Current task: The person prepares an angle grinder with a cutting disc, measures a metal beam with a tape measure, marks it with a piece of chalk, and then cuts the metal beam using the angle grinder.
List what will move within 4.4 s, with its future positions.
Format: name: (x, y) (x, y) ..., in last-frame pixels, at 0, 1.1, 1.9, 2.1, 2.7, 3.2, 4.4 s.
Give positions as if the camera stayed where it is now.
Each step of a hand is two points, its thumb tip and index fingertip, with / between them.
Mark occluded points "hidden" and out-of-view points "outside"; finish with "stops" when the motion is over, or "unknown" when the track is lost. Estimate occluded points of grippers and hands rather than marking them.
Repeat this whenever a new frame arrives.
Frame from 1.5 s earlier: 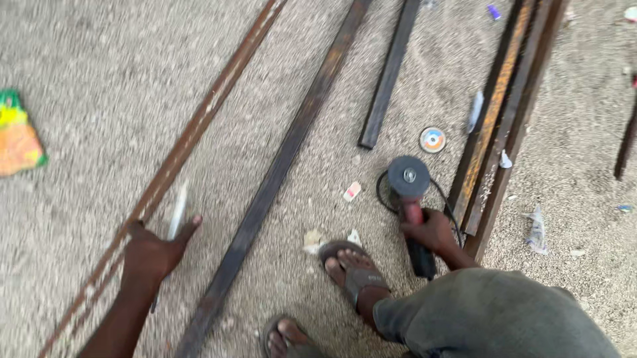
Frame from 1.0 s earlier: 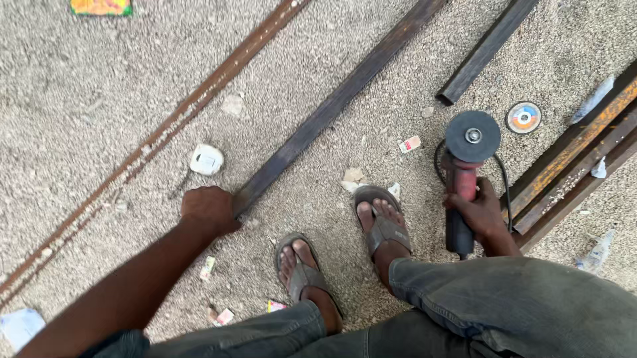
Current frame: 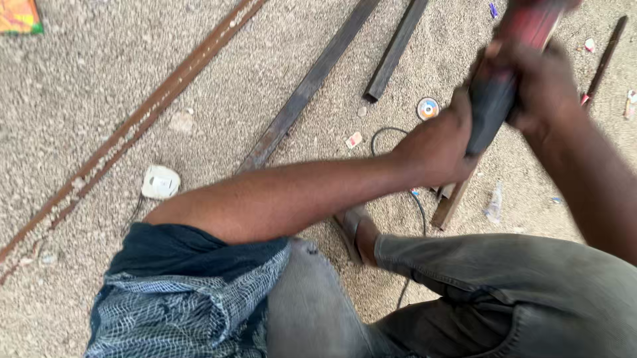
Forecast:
red and black angle grinder: (513, 55) (380, 89) (371, 94) (370, 94) (368, 91) (367, 93) (364, 88)
long grey square metal beam: (284, 119) (284, 119) (278, 101) (287, 97) (278, 107) stops
left hand: (469, 160)/(455, 92) (202, 234)/(181, 217) (273, 162)/(251, 150) (287, 150)/(262, 142) stops
right hand: (495, 52)/(494, 47) (379, 113)/(375, 85) (373, 118)/(366, 92) (372, 117)/(367, 90) (370, 116)/(368, 95) (371, 118)/(371, 98) (367, 114)/(369, 96)

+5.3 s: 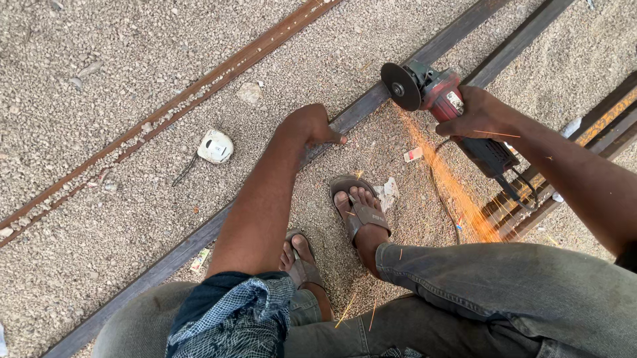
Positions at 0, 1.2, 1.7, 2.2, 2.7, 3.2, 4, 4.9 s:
left hand: (345, 146)/(320, 133) (331, 139)/(318, 120) (334, 144)/(315, 126) stops

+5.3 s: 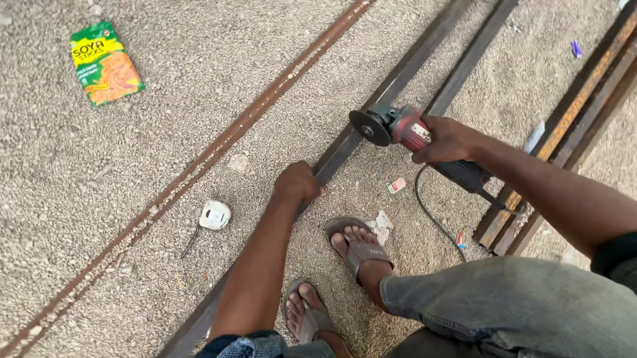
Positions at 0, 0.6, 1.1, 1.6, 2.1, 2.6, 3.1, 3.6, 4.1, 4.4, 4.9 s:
long grey square metal beam: (324, 168) (328, 169) (330, 170) (333, 167) (332, 168) (334, 167) (338, 170) (339, 170) (337, 157) stops
left hand: (319, 192)/(304, 179) (328, 193)/(309, 173) (330, 195)/(309, 180) (331, 196)/(313, 181) (332, 196)/(313, 182) (333, 196)/(316, 182) (336, 198)/(320, 184) (338, 198)/(322, 183) (322, 184)/(314, 165) (323, 190)/(312, 170) (324, 189)/(316, 174)
right hand: (416, 160)/(417, 129) (422, 169)/(420, 139) (416, 167)/(416, 140) (413, 163)/(415, 141) (409, 158)/(412, 134) (412, 162)/(414, 138) (413, 162)/(415, 141) (427, 169)/(425, 144) (425, 168)/(425, 139) (421, 168)/(420, 141) (417, 160)/(417, 138)

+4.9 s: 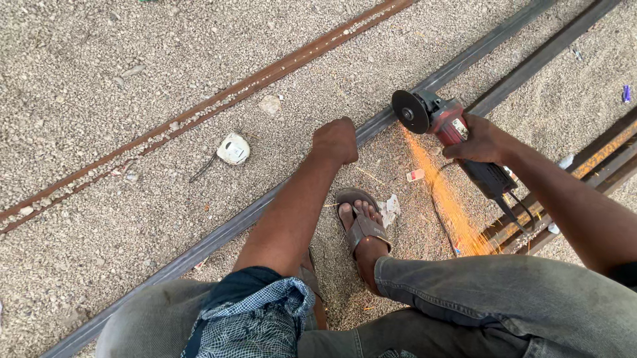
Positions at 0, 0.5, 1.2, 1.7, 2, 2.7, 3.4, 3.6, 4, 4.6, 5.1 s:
red and black angle grinder: (452, 128) (447, 129) (449, 135) (496, 102) (593, 87) (595, 148) (563, 162) (619, 168) stops
long grey square metal beam: (364, 132) (364, 133) (366, 133) (297, 179) (297, 179) (297, 179) (297, 179) (297, 179) (297, 179) (297, 179) (279, 192)
short grey square metal tube piece: hidden hidden hidden (444, 77) (444, 77) (444, 77) (444, 77) (444, 77) (473, 63) (505, 82) (487, 103)
left hand: (349, 157)/(344, 141) (351, 158)/(345, 139) (350, 157)/(347, 143) (473, 209)/(457, 185) (453, 222)/(455, 215) (417, 195)/(412, 185) (322, 115)/(301, 102) (291, 148)/(272, 134) (286, 137)/(270, 123) (290, 168)/(269, 150) (275, 222)/(257, 195)
right hand: (447, 155)/(453, 135) (444, 154)/(451, 129) (449, 158)/(453, 131) (468, 134)/(473, 124) (449, 160)/(450, 157) (488, 183)/(475, 175) (449, 200)/(456, 225) (466, 181)/(467, 181) (425, 92)/(422, 79) (478, 91)/(475, 87) (466, 103)/(459, 96)

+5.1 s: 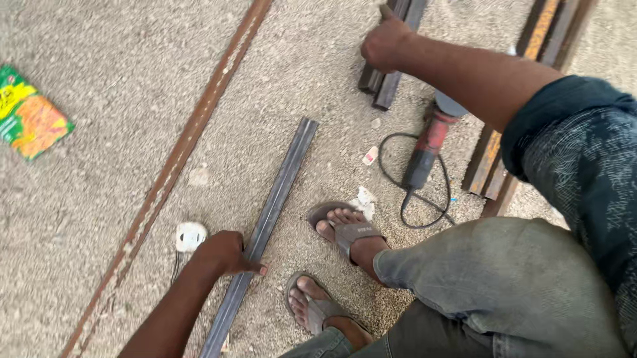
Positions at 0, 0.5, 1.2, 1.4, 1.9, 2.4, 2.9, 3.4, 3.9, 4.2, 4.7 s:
long grey square metal beam: (260, 239) (266, 236) (293, 163) (295, 158) (290, 156) (301, 140) (310, 133) stops
short grey square metal tube piece: (377, 68) (417, 19) stops
white tape measure: (191, 237) (191, 237) (191, 237) (199, 236) (189, 222) (200, 205) (219, 184) (262, 176) (172, 225) (257, 170) (269, 202)
left hand: (262, 277)/(237, 258) (266, 280)/(248, 268) (210, 211)/(150, 199) (214, 216)/(174, 214) (209, 232)/(170, 218) (224, 210)/(184, 193) (236, 189)/(212, 177) (274, 173)/(265, 161) (185, 218)/(184, 223) (259, 170)/(254, 176) (277, 197)/(272, 202)
right hand: (377, 61)/(368, 57) (293, 204)/(268, 201) outside (310, 115)/(291, 97) (295, 152)/(281, 147) (326, 72)/(313, 66) (370, 53)/(388, 36) (302, 132)/(301, 132) (348, 37)/(350, 44) (335, 27)/(336, 38) outside

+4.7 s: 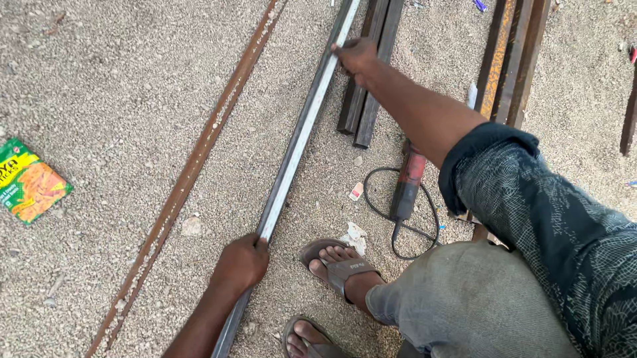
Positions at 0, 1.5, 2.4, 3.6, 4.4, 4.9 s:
white tape measure: (258, 246) (259, 240) (258, 241) (250, 257) (240, 269) (237, 267)
left hand: (265, 240)/(262, 245) (263, 236)/(256, 244) (263, 242)/(250, 242) (258, 259)/(243, 255) (244, 272)/(230, 267) (249, 271)/(231, 261)
right hand: (333, 46)/(340, 52) (322, 74)/(326, 81) (367, 163)/(365, 160) (323, 206)/(318, 200) (272, 241)/(241, 226) unknown

